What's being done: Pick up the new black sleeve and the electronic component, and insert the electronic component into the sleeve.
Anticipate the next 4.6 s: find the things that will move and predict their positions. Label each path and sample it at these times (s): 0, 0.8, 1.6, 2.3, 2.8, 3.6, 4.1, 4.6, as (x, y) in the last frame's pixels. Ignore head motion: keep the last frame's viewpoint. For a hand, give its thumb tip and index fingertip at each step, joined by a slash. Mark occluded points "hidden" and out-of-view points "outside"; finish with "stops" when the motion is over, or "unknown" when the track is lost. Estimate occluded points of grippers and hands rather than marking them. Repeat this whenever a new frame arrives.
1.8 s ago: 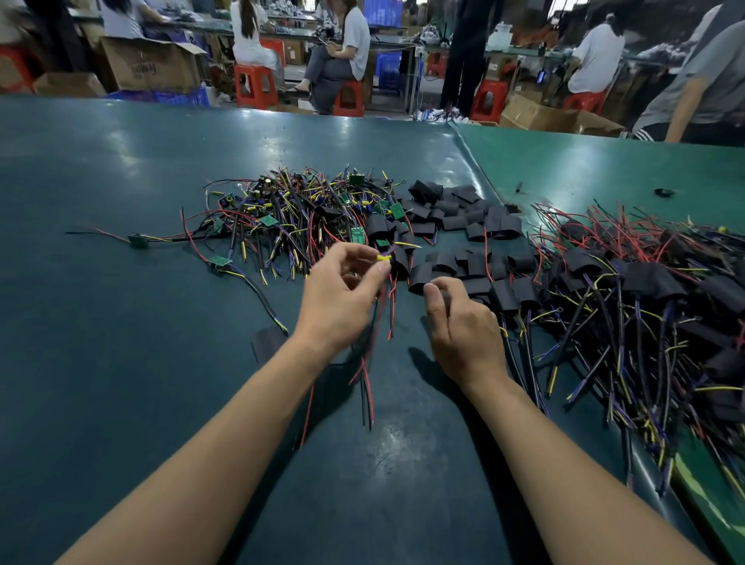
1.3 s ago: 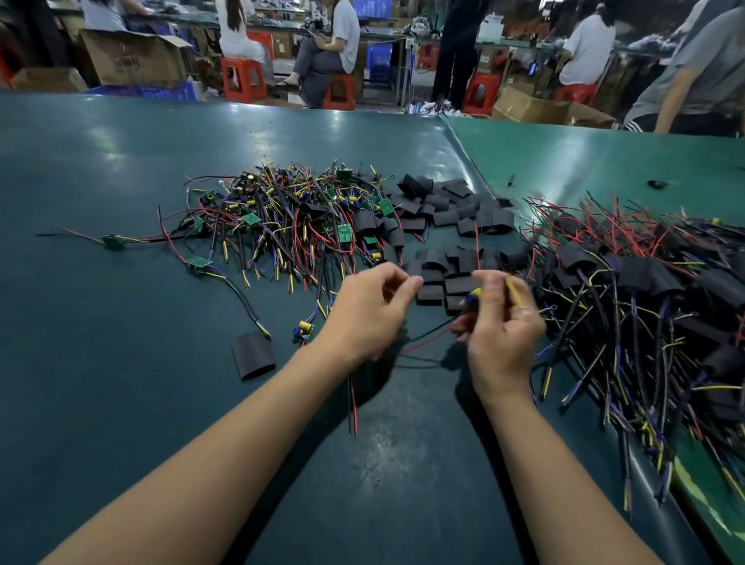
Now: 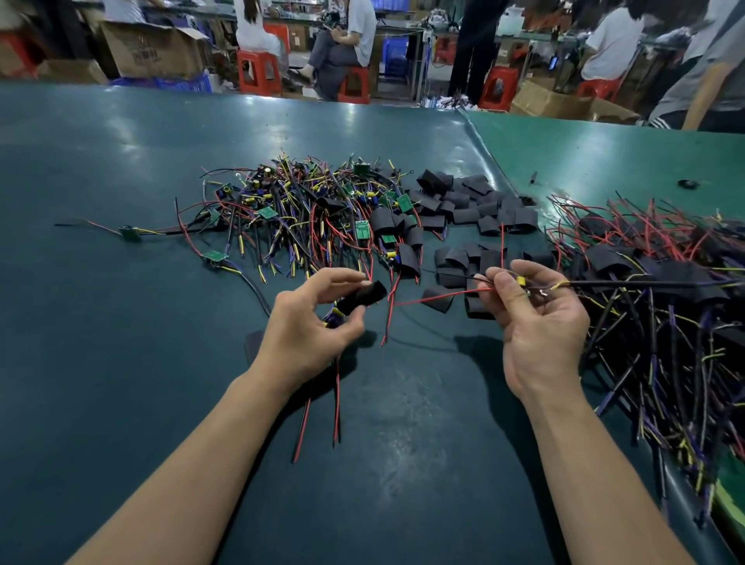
wired circuit board: (520, 283) (511, 280) (496, 286) (485, 284) (492, 286) (481, 285) (419, 301) (417, 304)
black sleeve: (363, 297) (362, 297) (371, 307) (368, 296) (356, 286) (379, 310) (390, 305) (393, 308)
left hand: (360, 312)/(365, 279) (364, 315)/(361, 271) (370, 325)/(372, 279) (371, 316)/(373, 274) (361, 303)/(357, 262) (380, 326)/(386, 281) (388, 322)/(394, 281) (393, 324)/(400, 282)
right hand: (499, 276)/(514, 265) (492, 274)/(507, 262) (473, 282)/(486, 271) (489, 284)/(485, 267) (497, 285)/(492, 269) (488, 284)/(487, 270) (421, 308)/(429, 292) (422, 306)/(433, 296)

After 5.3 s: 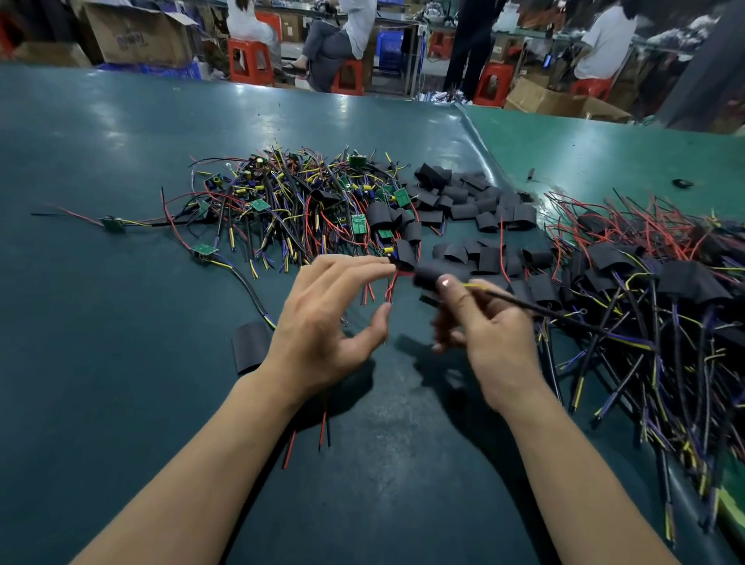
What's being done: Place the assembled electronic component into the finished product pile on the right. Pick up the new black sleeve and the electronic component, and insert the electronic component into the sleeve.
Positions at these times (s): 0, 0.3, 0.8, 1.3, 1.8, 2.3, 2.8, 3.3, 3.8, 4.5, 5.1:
wired circuit board: (460, 283) (649, 250) (653, 272) (653, 272) (653, 272) (653, 272) (653, 272) hidden hidden hidden hidden
black sleeve: (440, 276) (649, 245) (646, 256) stops
wired circuit board: hidden (338, 315) (330, 313) (348, 330) (362, 350) (366, 343) (497, 269) (460, 272) (464, 271) (529, 269) (530, 270)
black sleeve: hidden hidden hidden hidden hidden hidden hidden hidden (404, 344) (384, 313) (366, 295)
wired circuit board: hidden hidden hidden hidden hidden (351, 350) (353, 342) (329, 426) stops
left hand: (385, 302)/(389, 267) (360, 294)/(363, 269) (348, 298)/(331, 288) (345, 275)/(340, 270) (380, 312)/(381, 280) (360, 280)/(374, 269) (333, 273)/(352, 264) (367, 301)/(379, 296) (423, 359)/(410, 340) (389, 322)/(391, 291) (376, 303)/(356, 266)
right hand: (445, 279)/(439, 300) (665, 246)/(616, 256) (535, 266)/(522, 273) (389, 342)/(379, 301) (385, 316)/(383, 330) (347, 366)/(357, 331) (484, 269)/(494, 258) (463, 270)/(460, 275) (455, 264)/(458, 270) (509, 257)/(513, 258) (500, 257)/(507, 241)

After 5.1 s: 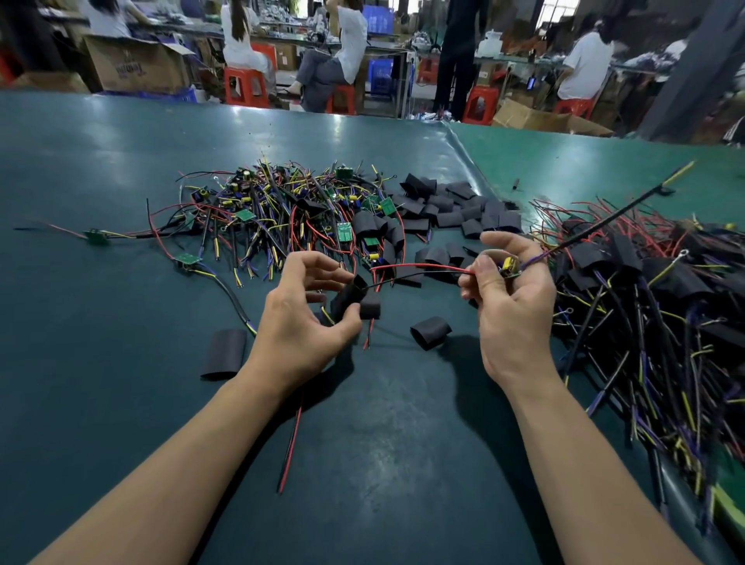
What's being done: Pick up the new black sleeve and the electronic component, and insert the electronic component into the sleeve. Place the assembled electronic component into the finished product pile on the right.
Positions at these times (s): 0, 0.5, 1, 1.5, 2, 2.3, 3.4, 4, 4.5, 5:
wired circuit board: (509, 267) (501, 269) (492, 273) (501, 277) (498, 282) (457, 287) (400, 297) (397, 299) (552, 260) (538, 298)
black sleeve: (348, 298) (348, 298) (354, 301) (350, 299) (356, 307) (362, 310) (368, 307) (371, 305) (540, 252) (535, 285)
left hand: (358, 307)/(337, 269) (360, 307)/(341, 268) (365, 310)/(351, 268) (364, 308)/(347, 265) (367, 314)/(358, 268) (371, 322)/(371, 278) (378, 317)/(377, 281) (379, 314)/(379, 278) (356, 294)/(353, 283) (370, 321)/(372, 295)
right hand: (480, 257)/(485, 240) (469, 260)/(471, 250) (464, 264)/(463, 257) (475, 267)/(475, 262) (475, 272)/(474, 268) (417, 278)/(441, 281) (400, 292)/(409, 290) (398, 302)/(400, 288) (516, 253)/(503, 255) (434, 276)/(424, 281)

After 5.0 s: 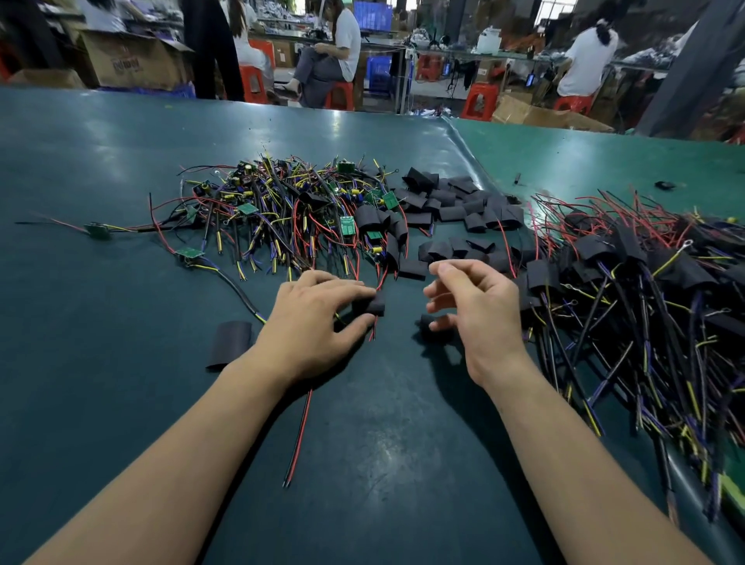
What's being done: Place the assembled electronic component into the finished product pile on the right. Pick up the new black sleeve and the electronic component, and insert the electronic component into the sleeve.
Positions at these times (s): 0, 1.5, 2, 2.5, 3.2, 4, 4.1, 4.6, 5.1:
wired circuit board: (310, 394) (456, 258) (493, 245) (516, 239) (505, 244) (504, 245) (512, 243) (477, 251) (411, 275)
black sleeve: (369, 306) (361, 312) (353, 285) (360, 279) (358, 278) (350, 274) (350, 273) (369, 291) (379, 291)
left hand: (375, 313)/(376, 287) (382, 318)/(376, 300) (367, 293)/(362, 263) (371, 290)/(358, 249) (371, 288)/(360, 241) (362, 284)/(349, 235) (361, 285)/(348, 235) (376, 300)/(377, 250) (385, 302)/(386, 255)
right hand: (439, 267)/(430, 272) (461, 247)/(447, 246) (466, 246)/(478, 234) (480, 240)/(501, 225) (470, 244)/(488, 229) (470, 247)/(486, 231) (475, 243)/(490, 228) (444, 258)/(459, 243) (427, 265)/(409, 264)

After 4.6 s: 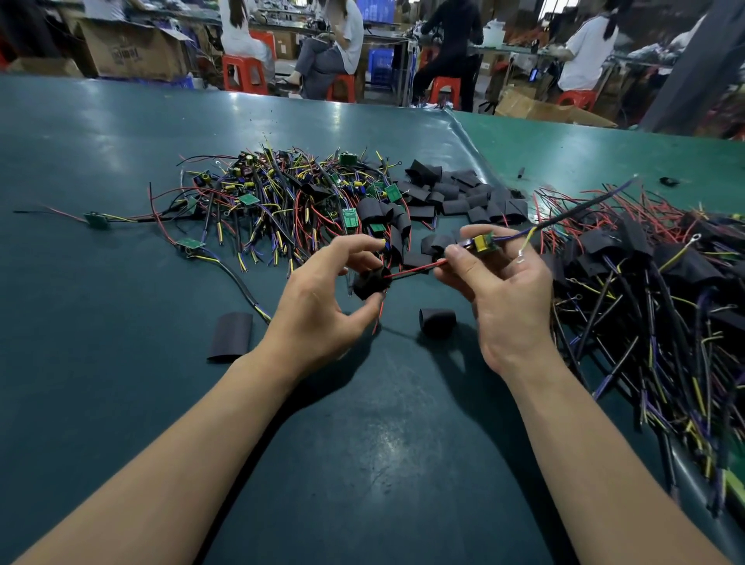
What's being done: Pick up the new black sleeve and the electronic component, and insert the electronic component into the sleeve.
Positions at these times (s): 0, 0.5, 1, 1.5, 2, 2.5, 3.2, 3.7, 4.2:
wired circuit board: (481, 243) (414, 268) (409, 274) (404, 281) (398, 288) (404, 286) (401, 285) (400, 281) (404, 278)
left hand: (378, 293)/(380, 242) (387, 295)/(389, 246) (387, 290)/(386, 245) (378, 289)/(375, 284) (375, 305)/(371, 302) (390, 302)/(381, 297) (391, 307)/(383, 299) (393, 299)/(389, 289) (393, 293)/(390, 281)
right hand: (448, 251)/(463, 235) (430, 257)/(412, 256) (425, 272)/(433, 272) (413, 286)/(423, 285) (408, 295)/(418, 288) (415, 289)/(418, 280) (411, 284)/(412, 284) (411, 278)/(412, 276) (414, 282)/(404, 276)

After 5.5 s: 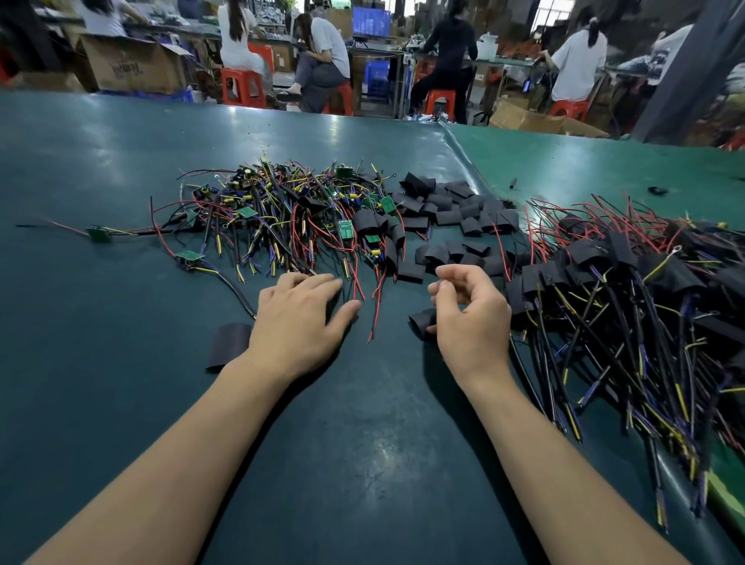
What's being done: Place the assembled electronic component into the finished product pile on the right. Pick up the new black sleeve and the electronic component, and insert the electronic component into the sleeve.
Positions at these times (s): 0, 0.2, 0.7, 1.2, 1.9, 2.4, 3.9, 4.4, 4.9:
wired circuit board: (346, 230) (346, 230) (346, 241) (353, 245) (414, 258) (456, 269) (454, 248) (494, 267) (496, 264)
black sleeve: (423, 324) (423, 324) (423, 324) (423, 324) (399, 329) (378, 341) (346, 307) (345, 316) (348, 299)
left hand: (360, 298)/(346, 273) (385, 315)/(378, 293) (329, 287)/(323, 286) (345, 278)/(346, 284) (403, 340)/(402, 318) (364, 332)/(391, 331) (360, 314)/(364, 288) (355, 319)/(361, 292) (356, 305)/(360, 275)
right hand: (445, 283)/(436, 272) (440, 284)/(432, 273) (444, 286)/(432, 278) (436, 282)/(424, 281) (456, 284)/(437, 245) (510, 237)/(498, 259) (441, 260)/(445, 246) (501, 250)/(503, 245) (464, 258)/(480, 242)

